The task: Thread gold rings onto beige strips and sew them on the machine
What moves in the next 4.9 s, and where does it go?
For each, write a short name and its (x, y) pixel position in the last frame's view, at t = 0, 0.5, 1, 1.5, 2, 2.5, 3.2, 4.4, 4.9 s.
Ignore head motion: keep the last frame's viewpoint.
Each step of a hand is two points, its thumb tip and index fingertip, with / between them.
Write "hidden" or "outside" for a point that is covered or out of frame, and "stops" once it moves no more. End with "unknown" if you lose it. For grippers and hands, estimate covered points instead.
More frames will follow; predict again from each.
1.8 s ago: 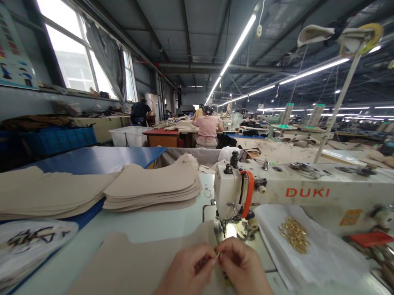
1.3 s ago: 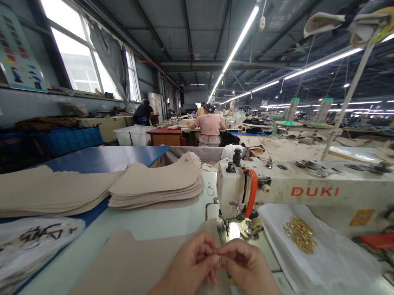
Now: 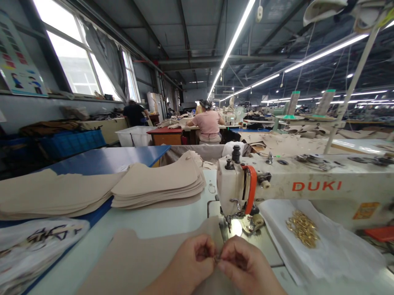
beige fabric panel: (151, 262) (151, 262) (151, 262) (151, 262) (151, 262) (156, 272) (159, 278) (160, 273) (160, 271)
small gold ring: (217, 259) (220, 252) (218, 250) (219, 250) (221, 249) (219, 250) hidden hidden hidden
short beige strip: (217, 261) (221, 254) (220, 252) (220, 253) (223, 251) (224, 250) (226, 246) hidden hidden
left hand: (210, 267)/(211, 262) (225, 259)/(213, 252) (216, 256)/(212, 253) (216, 254)/(218, 261) (216, 252)/(219, 260) (212, 264)/(217, 246) (220, 249)/(226, 261) stops
right hand: (218, 267)/(222, 267) (218, 254)/(227, 261) (222, 253)/(223, 254) (221, 254)/(222, 258) (229, 253)/(224, 260) (230, 254)/(228, 254) (225, 251)/(227, 253) (229, 290)/(230, 294) (231, 293)/(231, 294)

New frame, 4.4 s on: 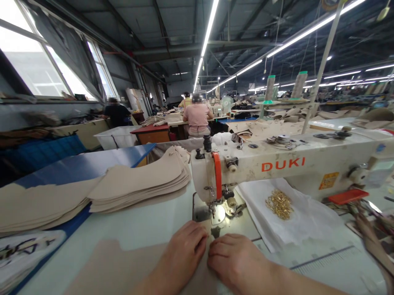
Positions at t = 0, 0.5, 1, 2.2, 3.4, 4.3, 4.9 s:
beige fabric panel: (140, 269) (142, 266) (147, 265) (135, 277) (154, 251) (158, 237) (150, 250)
left hand: (203, 236)/(207, 245) (203, 237)/(206, 246) (206, 232)/(211, 240) (204, 239)/(210, 244) (210, 227)/(218, 225) (209, 218)/(217, 217) (205, 226)/(214, 216)
right hand: (210, 271)/(211, 273) (212, 272)/(212, 273) (211, 275)/(213, 273) (212, 255)/(210, 256) (217, 242)/(215, 237) (216, 234)/(213, 229) (215, 243)/(212, 237)

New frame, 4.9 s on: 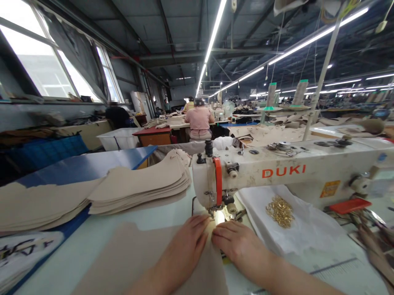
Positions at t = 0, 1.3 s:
beige fabric panel: (149, 256) (156, 247)

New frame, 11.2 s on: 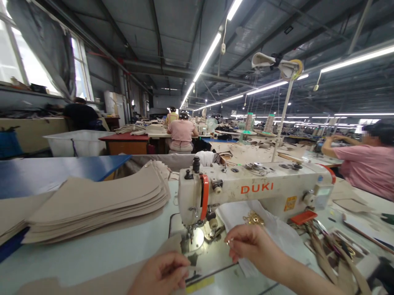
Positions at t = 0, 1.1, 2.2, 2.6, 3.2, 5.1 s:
small gold ring: (228, 242) (194, 258) (197, 258) (196, 258) (195, 258) (183, 269)
short beige strip: (189, 267) (189, 259) (191, 261) (190, 259) (191, 260) (180, 273)
left hand: (191, 269)/(189, 277) (183, 264)/(184, 273) (186, 266)/(185, 272) (184, 264)/(185, 272) (185, 267)/(185, 279) (186, 272)/(180, 271)
right hand: (227, 245)/(224, 247) (196, 260)/(190, 259) (196, 260)/(193, 259) (195, 257)/(192, 259) (198, 256)/(190, 257) (182, 268)/(188, 269)

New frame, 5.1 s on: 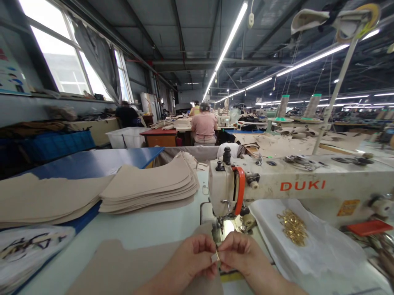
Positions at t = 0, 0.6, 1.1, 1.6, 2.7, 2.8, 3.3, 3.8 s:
beige fabric panel: (145, 269) (145, 269) (145, 269) (145, 269) (139, 285) (136, 288) (150, 294) outside
short beige strip: (214, 258) (218, 256) (219, 252) (219, 254) (224, 251) (224, 253) (216, 256) (219, 251)
left hand: (220, 258)/(214, 255) (212, 264)/(212, 261) (219, 258)/(212, 250) (217, 257)/(215, 254) (198, 248)/(206, 245) (197, 249)/(205, 243) (208, 262)/(216, 252) (215, 256)/(219, 269)
right hand: (217, 255)/(222, 255) (222, 260)/(223, 265) (222, 252)/(225, 260) (221, 255)/(221, 259) (227, 260)/(226, 268) (227, 261)/(226, 269) (215, 257)/(221, 260) (220, 256)/(221, 261)

